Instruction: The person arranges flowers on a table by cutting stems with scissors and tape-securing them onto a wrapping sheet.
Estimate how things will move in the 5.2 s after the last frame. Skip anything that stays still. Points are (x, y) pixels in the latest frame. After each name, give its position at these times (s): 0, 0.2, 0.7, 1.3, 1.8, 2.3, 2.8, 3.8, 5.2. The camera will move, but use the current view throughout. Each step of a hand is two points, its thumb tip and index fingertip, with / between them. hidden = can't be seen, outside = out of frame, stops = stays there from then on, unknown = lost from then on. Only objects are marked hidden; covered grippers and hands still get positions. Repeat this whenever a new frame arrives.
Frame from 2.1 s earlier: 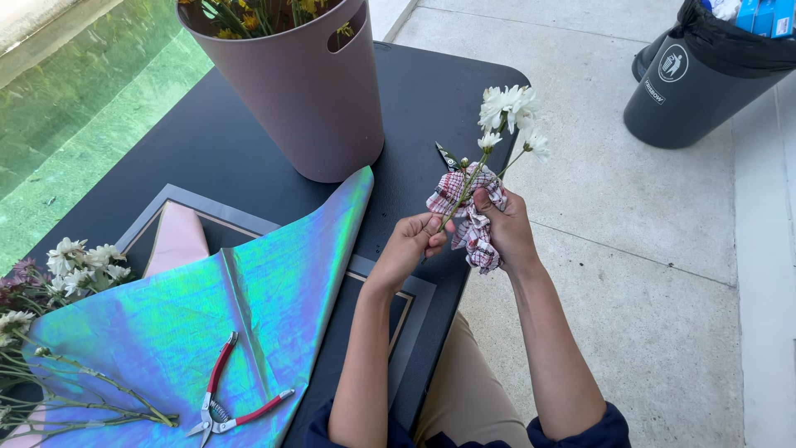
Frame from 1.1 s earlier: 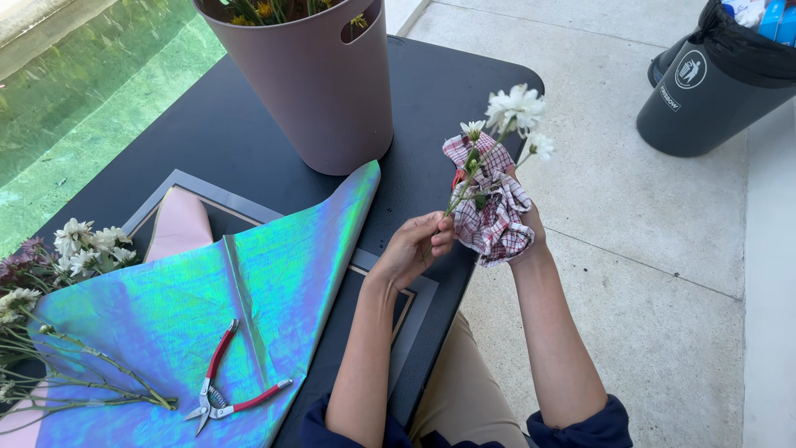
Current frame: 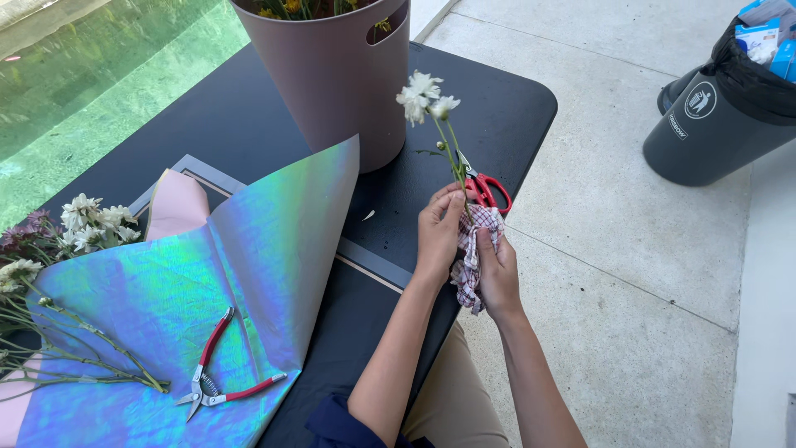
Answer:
white chrysanthemum stem: (445, 137) (406, 130) (334, 129) (157, 207) (100, 248) (108, 290) (117, 298) (115, 309) (101, 316)
red and white checkered cloth: (476, 251) (476, 245) (415, 204) (413, 224) stops
left hand: (461, 193)/(474, 191) (429, 186)/(450, 193) (353, 194)/(372, 194) (200, 289)/(214, 276) (87, 405)/(91, 391) (138, 369)/(129, 363) (132, 377)/(135, 375) (132, 363)/(137, 366) outside
right hand: (488, 224)/(466, 228) (473, 214)/(481, 204) (416, 201)/(422, 179) (205, 320)/(203, 316) (112, 340)/(108, 326) (135, 368)/(140, 358) (135, 377)/(145, 364) (156, 359)/(159, 362) outside

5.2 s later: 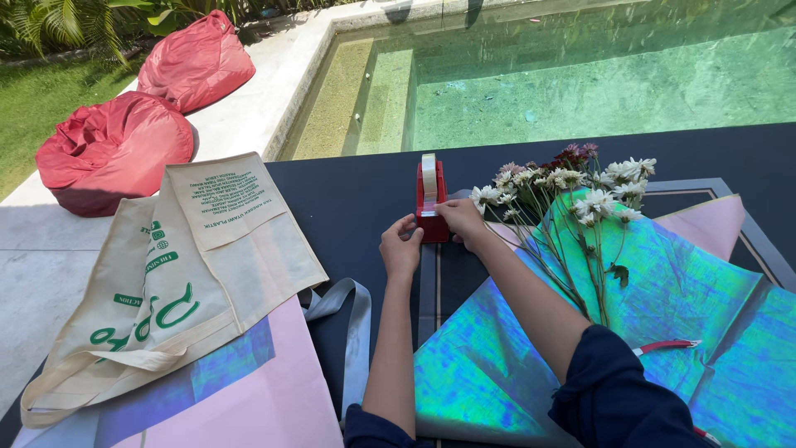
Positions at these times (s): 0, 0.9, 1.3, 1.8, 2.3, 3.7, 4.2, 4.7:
strip of clear tape: hidden hidden (429, 215) (430, 214) (479, 224) (608, 292) stops
left hand: (422, 231)/(415, 217) (425, 221)/(417, 207) (424, 223)/(415, 207) (423, 225)/(416, 209) (432, 231)/(415, 213) (604, 288)/(602, 289) (603, 283)/(597, 285) (599, 283)/(591, 281)
right hand: (432, 209)/(434, 211) (427, 209)/(428, 214) (423, 219)/(427, 221) (430, 223)/(432, 222) (480, 227)/(483, 223) (617, 296)/(680, 248) (643, 279)/(664, 253) (616, 301)/(652, 256)

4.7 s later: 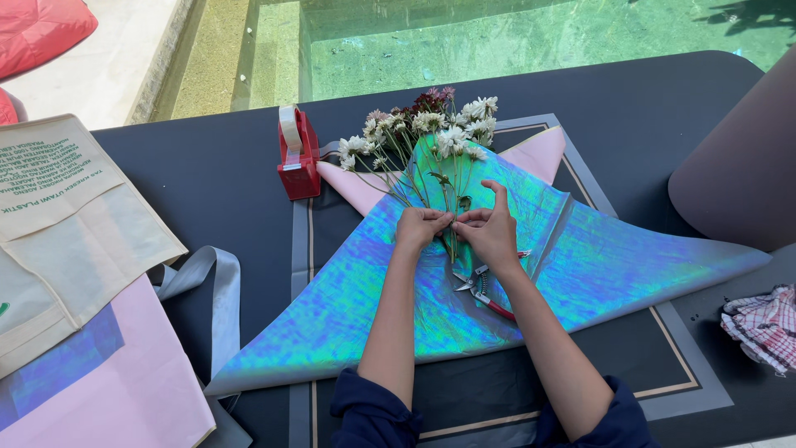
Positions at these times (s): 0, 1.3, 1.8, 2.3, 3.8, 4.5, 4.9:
white chrysanthemum stem: (454, 178) (450, 155) (451, 155) (455, 152) (447, 146) (450, 172) (451, 172)
right hand: (458, 227)/(482, 183) (439, 207)/(439, 206) (439, 209)/(438, 207) (440, 206)/(436, 194) (437, 195)/(448, 191) (450, 201)/(476, 182) (454, 206)/(472, 171)

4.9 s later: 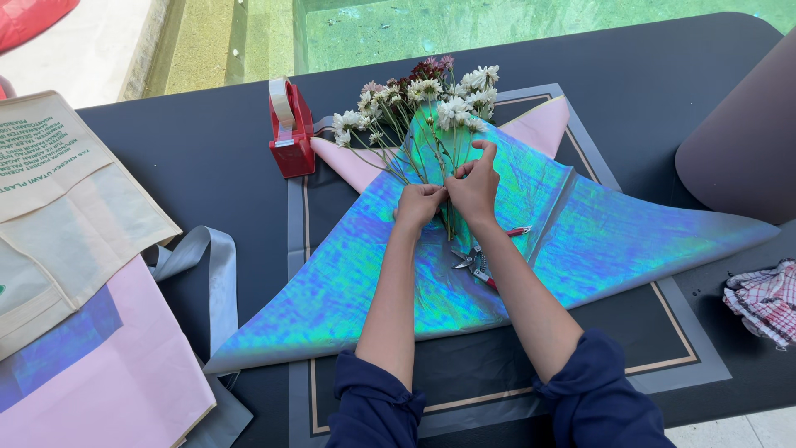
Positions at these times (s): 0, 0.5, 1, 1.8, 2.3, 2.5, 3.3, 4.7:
left hand: (449, 187)/(449, 190) (448, 183)/(447, 186) (454, 183)/(448, 189) (452, 181)/(446, 183) (442, 180)/(440, 179) (442, 177)/(441, 178) (441, 177)/(436, 179) (419, 201)/(420, 195)
right hand: (457, 182)/(476, 144) (446, 175)/(468, 120) (449, 170)/(455, 121) (449, 174)/(463, 120) (449, 173)/(472, 129) (448, 171)/(474, 131) (448, 179)/(468, 142) (444, 195)/(457, 168)

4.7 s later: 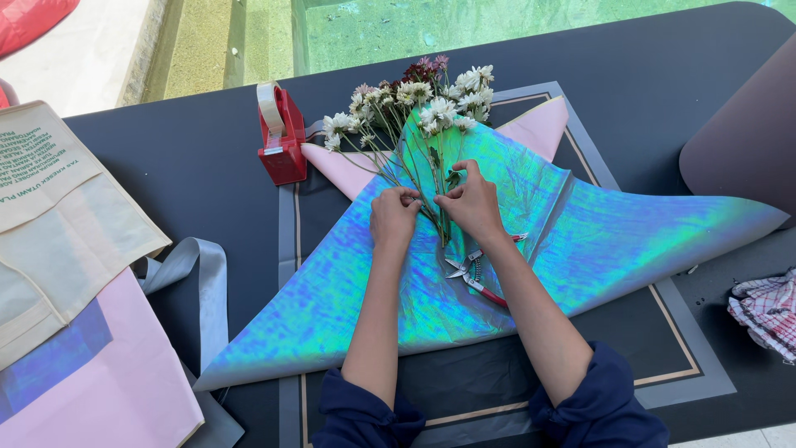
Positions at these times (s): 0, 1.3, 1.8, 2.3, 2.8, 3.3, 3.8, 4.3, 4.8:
white chrysanthemum stem: (442, 154) (439, 123) stops
left hand: (417, 205)/(418, 198) (433, 200)/(432, 192) (439, 191)/(441, 190) (642, 141)/(648, 141) outside outside outside outside outside
right hand: (442, 198)/(455, 170) (450, 188)/(459, 171) (461, 191)/(458, 188) (732, 159)/(723, 147) outside outside outside outside outside

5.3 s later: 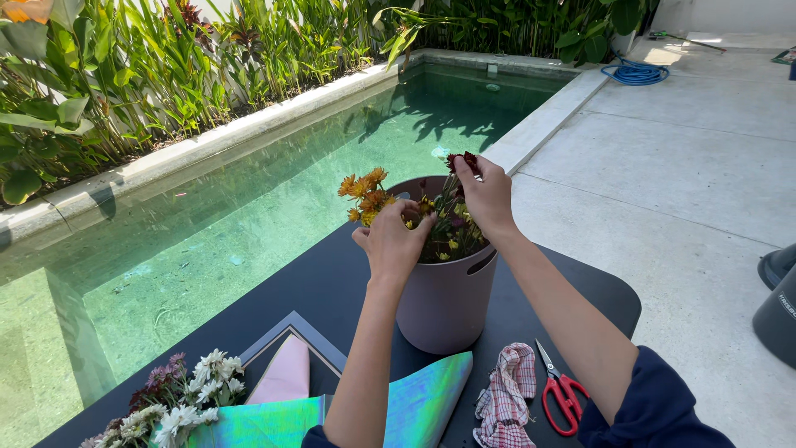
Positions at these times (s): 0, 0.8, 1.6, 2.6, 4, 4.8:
dark red chrysanthemum stem: (453, 187) (416, 163) (410, 135) (448, 136) (444, 311) (498, 376)
orange chrysanthemum stem: (367, 195) (347, 195) (332, 202) (317, 232) (340, 246) (340, 246)
left hand: (428, 218)/(418, 209) (416, 183)/(415, 182) (425, 205)/(422, 200) (411, 205)/(403, 208) (457, 396)/(466, 377) (524, 440)/(526, 437)
right hand: (465, 157)/(459, 167) (439, 237)/(439, 195) (431, 200)/(445, 205) (436, 210)/(441, 214) (470, 400)/(464, 387) (572, 441)/(563, 446)

